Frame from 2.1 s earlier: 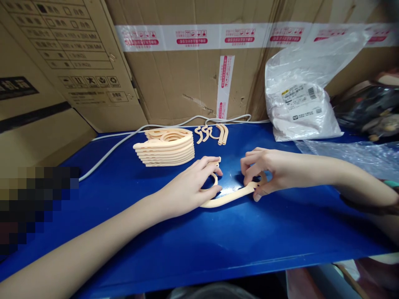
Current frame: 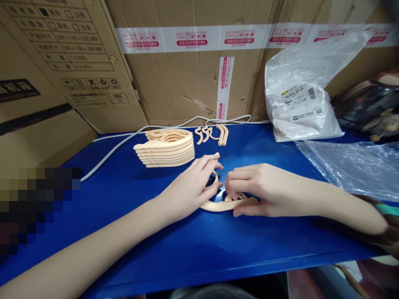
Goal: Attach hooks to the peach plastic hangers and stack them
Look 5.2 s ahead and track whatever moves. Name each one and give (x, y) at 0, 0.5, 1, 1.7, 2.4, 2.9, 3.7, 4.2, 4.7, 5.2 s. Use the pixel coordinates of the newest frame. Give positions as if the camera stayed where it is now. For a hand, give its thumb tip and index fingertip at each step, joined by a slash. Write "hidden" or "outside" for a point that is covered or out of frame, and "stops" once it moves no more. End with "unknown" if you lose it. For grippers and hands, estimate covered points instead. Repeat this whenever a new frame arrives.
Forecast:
peach folding hanger: (219, 197) (219, 194) (217, 193) (216, 189) (230, 183) (228, 187) (228, 166) (227, 165) (220, 148) (164, 113)
left hand: (221, 183)/(225, 172) (223, 187)/(227, 173) (218, 180)/(227, 171) (211, 178)/(230, 172) (213, 180)/(231, 172) (232, 212)/(226, 166) (227, 191)/(222, 154) (223, 186)/(220, 150) (218, 169)/(215, 129) (163, 129)/(159, 106)
right hand: (236, 213)/(237, 206) (234, 205)/(236, 200) (234, 203)/(237, 199) (236, 193)/(235, 188) (240, 166)/(238, 168) (233, 181)/(222, 178) (236, 159)/(245, 167) (237, 157)/(248, 166) (261, 117)/(248, 148) (230, 184)/(220, 165)

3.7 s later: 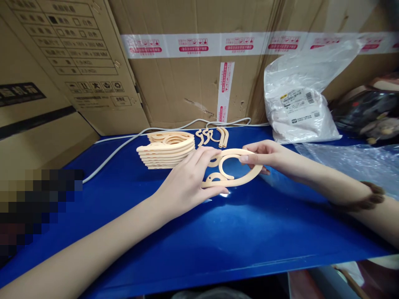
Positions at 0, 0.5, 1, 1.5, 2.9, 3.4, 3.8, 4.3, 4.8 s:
peach folding hanger: (229, 168) (229, 167) (223, 150) (168, 116) (168, 135) stops
left hand: (228, 192)/(224, 156) (225, 187)/(222, 152) (220, 171)/(217, 132) (167, 131)/(163, 109) (163, 147)/(163, 122) (163, 146)/(166, 125) stops
right hand: (238, 161)/(246, 168) (239, 159)/(249, 167) (262, 121)/(249, 150) (232, 186)/(222, 167) stops

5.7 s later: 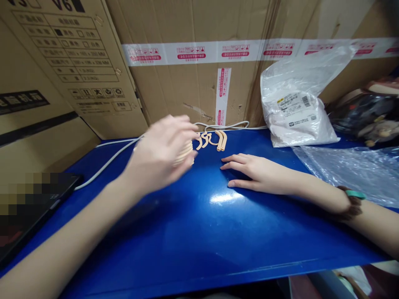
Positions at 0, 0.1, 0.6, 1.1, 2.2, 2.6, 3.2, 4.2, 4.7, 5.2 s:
peach plastic hook: (213, 140) (213, 140) (213, 140) (213, 140) (213, 140) (211, 149) (211, 158) (223, 164) (231, 151) (226, 173)
peach curved hanger arm: (221, 140) (221, 140) (221, 140) (221, 140) (227, 151) (225, 160) (220, 182) (224, 193) (220, 188) (214, 195)
peach curved hanger arm: (225, 139) (225, 139) (225, 139) (225, 139) (241, 163) (244, 178) (231, 201) (237, 221) (236, 190) (236, 190)
left hand: (194, 154)/(201, 140) (211, 177)/(221, 162) (220, 191)/(216, 168) (219, 191)/(216, 168) unknown
right hand: (229, 186)/(221, 171) (229, 186)/(222, 170) (229, 182)/(221, 169) (224, 173)/(216, 152) (228, 165)/(227, 157) (229, 181)/(236, 181) (227, 169)/(217, 159) (227, 165)/(234, 172) (225, 161)/(230, 163) (230, 188)/(225, 192)

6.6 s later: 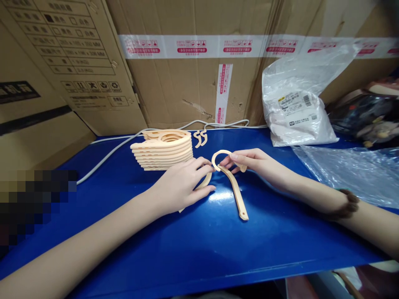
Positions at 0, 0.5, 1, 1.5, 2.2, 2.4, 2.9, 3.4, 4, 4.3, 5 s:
peach curved hanger arm: (201, 187) (200, 191) (201, 187) (201, 189) (198, 180) (198, 180) (197, 181) (193, 180) (190, 179) stops
left hand: (215, 187)/(215, 174) (214, 192)/(219, 183) (214, 189)/(208, 179) (211, 189)/(205, 189) (208, 184)/(206, 185) (210, 185)/(207, 186) (216, 187)/(205, 188) (214, 185)/(206, 187) (210, 183)/(206, 181) (212, 183)/(207, 182) (217, 185)/(214, 178)
right hand: (229, 156)/(222, 166) (227, 161)/(219, 165) (227, 164)/(226, 166) (226, 166)/(228, 164) (226, 166)/(227, 164) (225, 166)/(227, 164) (225, 165)/(226, 163) (226, 165)/(226, 163) (226, 164)/(227, 163) (227, 166)/(227, 162) (226, 168)/(231, 165)

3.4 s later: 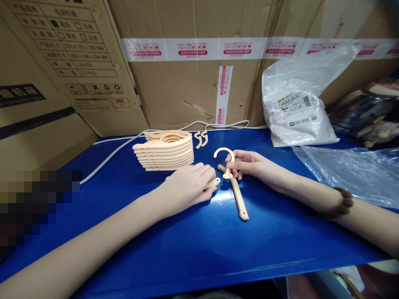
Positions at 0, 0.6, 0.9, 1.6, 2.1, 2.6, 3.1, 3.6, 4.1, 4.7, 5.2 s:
peach curved hanger arm: (195, 180) (191, 179) (191, 179) (191, 178) (191, 174) stops
left hand: (215, 185)/(207, 187) (211, 183)/(207, 181) (212, 183)/(208, 182) (218, 185)/(214, 178) (218, 182)/(214, 178) (217, 181)/(218, 174) (217, 180)/(219, 173) (217, 180)/(220, 171) (218, 181)/(216, 174) (219, 184)/(219, 178) (221, 185)/(216, 180)
right hand: (226, 166)/(227, 164) (227, 164)/(227, 163) (227, 166)/(227, 163) (227, 168)/(232, 166) (228, 167)/(235, 161) (228, 169)/(232, 160) (228, 168)/(232, 160) (228, 165)/(233, 159) (229, 166)/(235, 159) (227, 170)/(231, 162) (227, 171)/(232, 163)

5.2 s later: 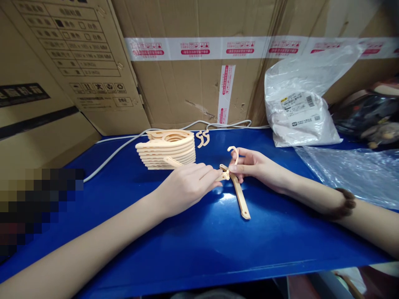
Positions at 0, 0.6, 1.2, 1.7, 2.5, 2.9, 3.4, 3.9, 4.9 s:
peach plastic hook: (234, 160) (235, 158) (232, 159) (236, 161) (234, 163) (227, 156) (215, 158) stops
peach curved hanger arm: (196, 172) (196, 172) (195, 173) (195, 173) (194, 173) (187, 173) (191, 186) (195, 194) (195, 194)
peach curved hanger arm: (238, 189) (238, 189) (238, 189) (238, 189) (238, 189) (238, 189) (238, 189) (243, 179) (250, 181)
left hand: (223, 184)/(218, 179) (223, 184)/(224, 171) (218, 184)/(222, 179) (219, 182)/(218, 179) (220, 184)/(221, 179) (213, 177)/(217, 174) (224, 183)/(217, 175) (220, 175)/(223, 177) (220, 174)/(222, 177)
right hand: (229, 171)/(234, 163) (229, 169)/(232, 160) (229, 165)/(221, 153) (233, 168)/(223, 146) (231, 170)/(221, 149) (228, 171)/(225, 144) (227, 180)/(229, 171) (232, 176)/(230, 178) (232, 180)/(227, 177)

